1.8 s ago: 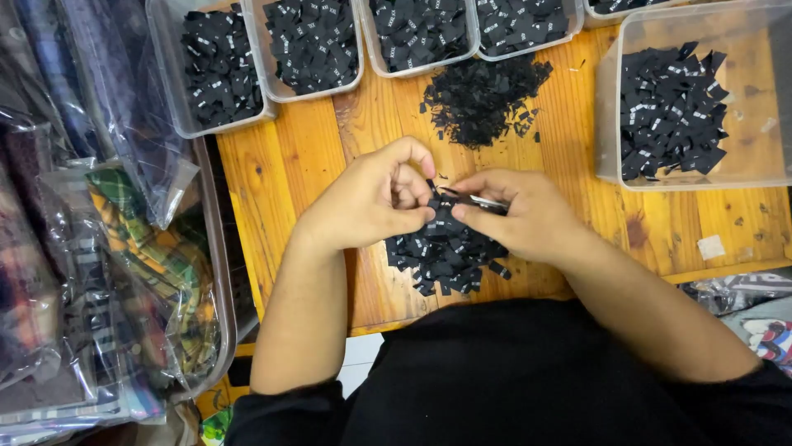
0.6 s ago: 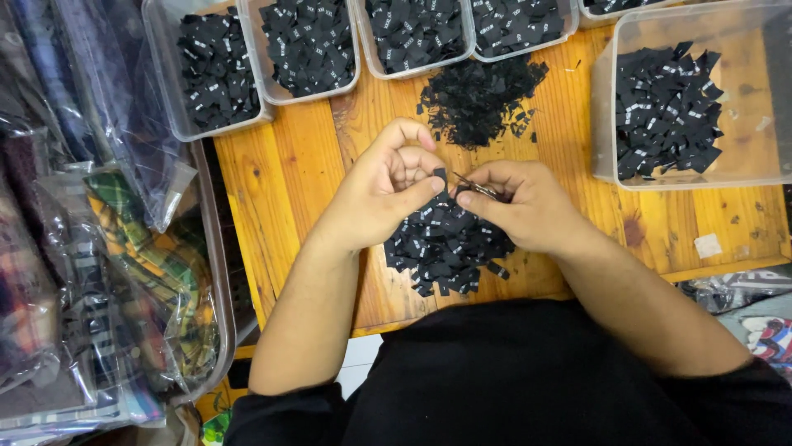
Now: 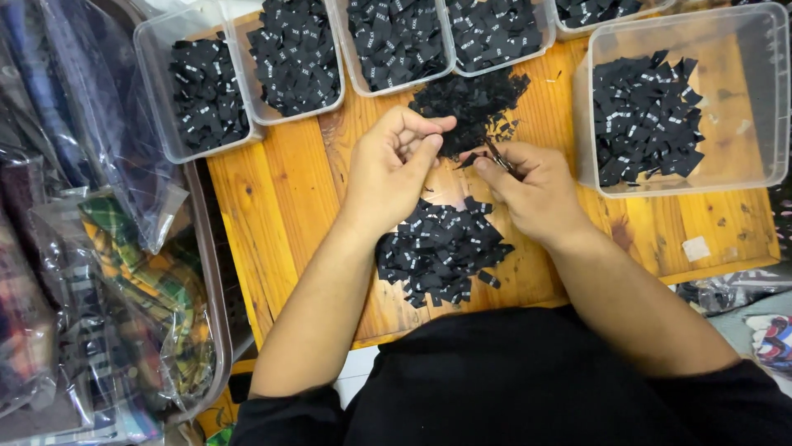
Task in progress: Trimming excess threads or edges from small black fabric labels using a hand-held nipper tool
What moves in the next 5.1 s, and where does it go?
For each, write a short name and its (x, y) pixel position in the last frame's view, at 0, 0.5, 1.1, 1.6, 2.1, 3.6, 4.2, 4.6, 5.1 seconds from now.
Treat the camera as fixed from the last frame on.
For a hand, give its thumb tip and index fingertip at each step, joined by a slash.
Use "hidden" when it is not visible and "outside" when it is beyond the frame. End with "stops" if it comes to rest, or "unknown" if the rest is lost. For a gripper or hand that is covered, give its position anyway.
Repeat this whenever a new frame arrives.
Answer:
black metal thread nipper: (500, 160) (507, 137) (499, 142) (508, 137) (513, 136) (487, 170) (474, 177) (475, 179) (481, 167)
small black fabric label: (444, 141) (459, 147) (466, 153) (456, 154) (463, 151) (449, 155) stops
left hand: (435, 139)/(442, 131) (441, 150)/(449, 142) (450, 155)/(458, 151) (439, 158)/(451, 153) (450, 165)/(455, 159) (439, 160)/(438, 148) (452, 165)/(453, 154) (455, 167)/(455, 159) (445, 162)/(445, 153)
right hand: (478, 163)/(473, 160) (483, 143)/(476, 139) (474, 152)/(468, 145) (479, 147)/(473, 146) (482, 149)/(470, 134) (494, 171)/(482, 159) (483, 186)/(481, 172) (483, 185)/(479, 174) (487, 170)/(482, 161)

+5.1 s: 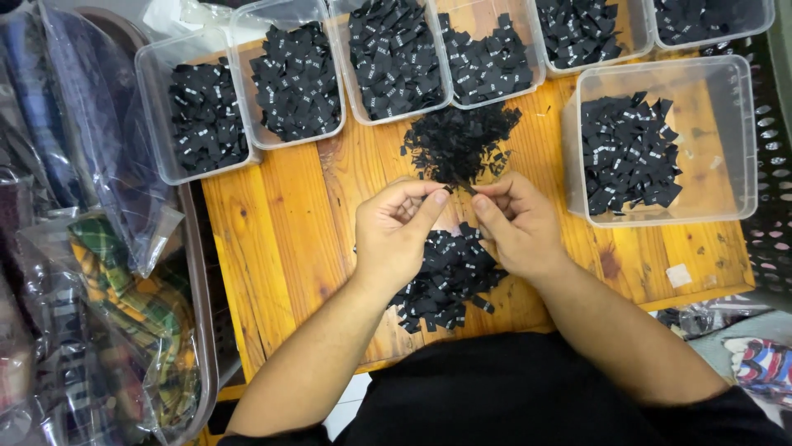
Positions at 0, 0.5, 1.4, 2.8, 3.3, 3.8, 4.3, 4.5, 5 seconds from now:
black metal thread nipper: (476, 196) (492, 199) (486, 202) (471, 215) (471, 215) (469, 215) (470, 216) (470, 213) (490, 202)
small black fabric label: (450, 188) (464, 202) (450, 196) (434, 195) (436, 196) (435, 196) (435, 196) (436, 195) (456, 205)
left hand: (444, 192)/(444, 184) (461, 207)/(462, 191) (447, 199)/(444, 192) (428, 197)/(434, 190) (430, 197)/(436, 197) (429, 197)/(435, 197) (428, 196)/(434, 196) (428, 197)/(435, 194) (452, 210)/(455, 195)
right hand: (482, 199)/(477, 190) (474, 205)/(472, 195) (466, 205)/(464, 197) (463, 218)/(460, 195) (465, 219)/(465, 203) (463, 217)/(465, 207) (463, 215)/(465, 207) (464, 214)/(467, 208) (469, 202)/(466, 188)

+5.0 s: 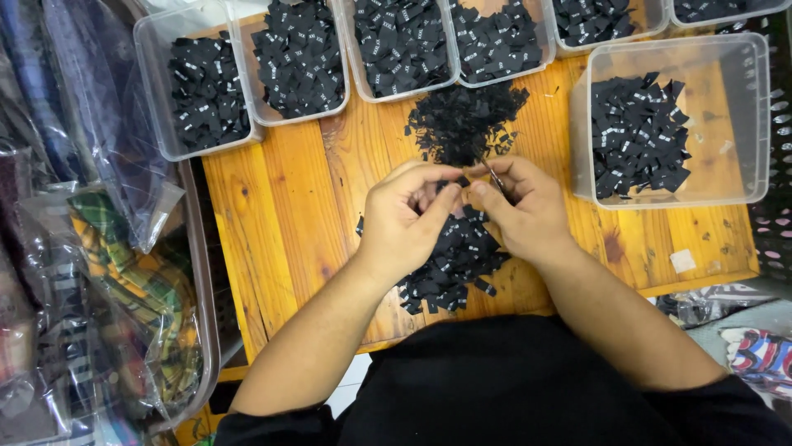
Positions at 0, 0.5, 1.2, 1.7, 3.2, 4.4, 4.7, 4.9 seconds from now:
black metal thread nipper: (496, 181) (542, 178) (683, 173) (515, 204) (474, 198) stops
small black fabric label: (462, 182) (497, 185) hidden hidden hidden hidden hidden hidden
left hand: (458, 187)/(462, 171) (435, 189)/(461, 172) (451, 195)/(452, 165) (453, 197)/(460, 170) (440, 179)/(442, 167) (448, 185)/(451, 179) stops
right hand: (475, 180)/(472, 166) (517, 186)/(515, 183) (668, 162)/(703, 128) (499, 197)/(499, 182) (467, 202)/(467, 184) (471, 205)/(471, 192) stops

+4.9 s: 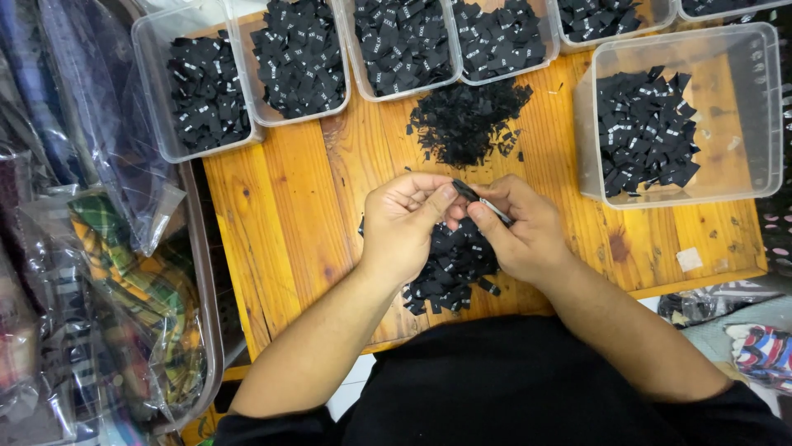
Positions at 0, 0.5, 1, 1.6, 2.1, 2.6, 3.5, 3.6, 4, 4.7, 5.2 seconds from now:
black metal thread nipper: (483, 202) (483, 203) (479, 199) (481, 201) (499, 175) (503, 177) (502, 183) (501, 179) (504, 179) (479, 202) (489, 198)
small black fabric label: (460, 187) (461, 189) (461, 186) (464, 189) (450, 180) (450, 175) (449, 183) (447, 183) (442, 178) (452, 187) (457, 191)
left hand: (452, 187)/(455, 181) (454, 187)/(455, 181) (453, 184)/(456, 179) (457, 189)/(458, 182) (435, 173)/(454, 168) (446, 176)/(447, 165) (440, 178)/(435, 167) (440, 177)/(432, 168) (442, 181)/(442, 159) (448, 190)/(449, 183) (454, 195)/(456, 188)
right hand: (473, 204)/(474, 197) (471, 201)/(472, 200) (483, 202)/(475, 194) (486, 203)/(477, 193) (509, 178)/(492, 168) (503, 191)/(506, 174) (512, 195)/(502, 179) (513, 192)/(502, 180) (518, 187)/(494, 178) (490, 208)/(470, 203) (498, 207)/(483, 185)

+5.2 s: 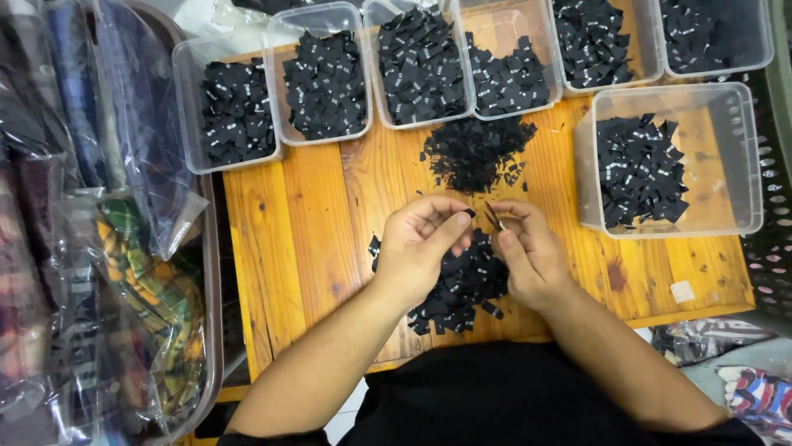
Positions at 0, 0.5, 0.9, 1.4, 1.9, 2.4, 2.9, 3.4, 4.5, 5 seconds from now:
left hand: (467, 217)/(468, 210) (467, 218)/(469, 208) (470, 216)/(472, 202) (468, 212)/(468, 202) (470, 214)/(469, 206) (473, 217)/(472, 210) (472, 216)/(470, 208) (471, 213)/(469, 208) (459, 206)/(459, 194) (451, 215)/(471, 198)
right hand: (506, 231)/(492, 210) (488, 230)/(483, 214) (492, 226)/(486, 211) (492, 224)/(485, 203) (496, 234)/(485, 223) (497, 233)/(487, 223) (493, 228)/(485, 221) (488, 225)/(483, 221) (498, 217)/(487, 211) (494, 219)/(487, 201)

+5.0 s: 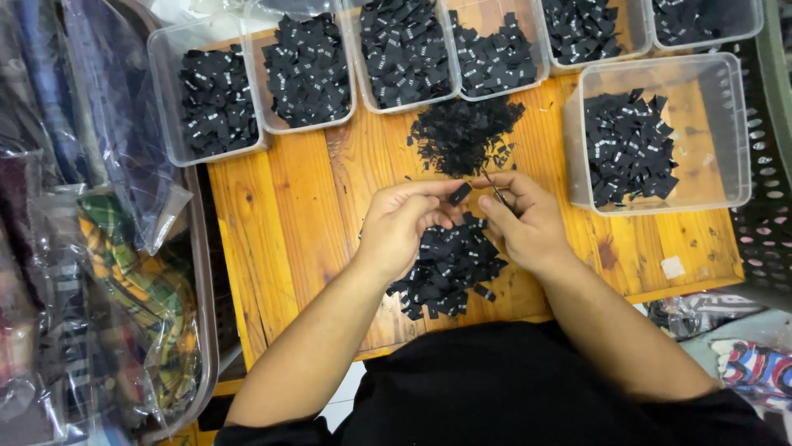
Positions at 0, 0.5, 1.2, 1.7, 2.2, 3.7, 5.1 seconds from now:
black metal thread nipper: (499, 195) (505, 200) (665, 181) (531, 210) (508, 205) (488, 194) (464, 189)
small black fabric label: (459, 195) (475, 207) hidden hidden hidden hidden hidden
small black fabric label: hidden hidden hidden hidden hidden (425, 205) (439, 180)
left hand: (440, 198)/(459, 181) (450, 214)/(471, 185) (429, 204)/(441, 220) (422, 210)/(438, 200) (393, 193)/(413, 184) (417, 204)/(427, 185) (436, 184)/(435, 172)
right hand: (484, 201)/(476, 184) (482, 201)/(485, 199) (662, 178)/(694, 131) (529, 210)/(515, 169) (496, 209)/(499, 195) (459, 201)/(462, 196) (474, 195)/(465, 190)

